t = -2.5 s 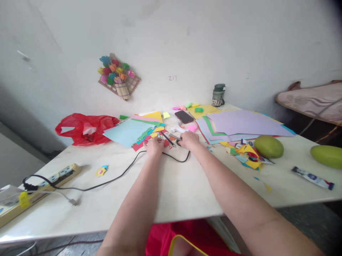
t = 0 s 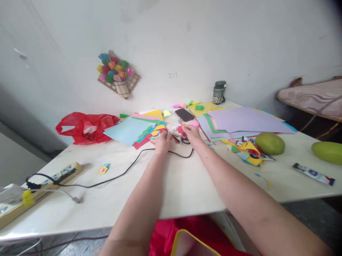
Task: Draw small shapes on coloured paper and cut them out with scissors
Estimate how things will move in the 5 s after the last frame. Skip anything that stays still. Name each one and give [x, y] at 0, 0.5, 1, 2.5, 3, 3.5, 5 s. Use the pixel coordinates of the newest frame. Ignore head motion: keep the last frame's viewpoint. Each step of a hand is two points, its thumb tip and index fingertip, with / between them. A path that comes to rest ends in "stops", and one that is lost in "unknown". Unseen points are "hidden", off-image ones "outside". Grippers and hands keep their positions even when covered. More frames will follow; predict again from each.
black pen: [174, 137] [175, 135] [174, 141] [167, 132] [170, 129] [169, 130] hidden
small red paper cutout: [181, 130] [179, 131] [175, 139] [172, 138] [176, 132] [174, 140] [174, 141]
right hand: [181, 126]/[182, 129] [181, 129]/[182, 132] [175, 135]/[174, 137] [173, 135]/[175, 137] [176, 128]/[176, 131] [175, 137]/[174, 140] [199, 112]/[197, 109]

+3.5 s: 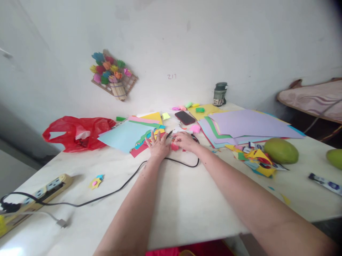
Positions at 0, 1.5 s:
left hand: [169, 144]/[166, 134] [168, 114]/[176, 115]
right hand: [175, 143]/[175, 146] [200, 115]/[197, 111]

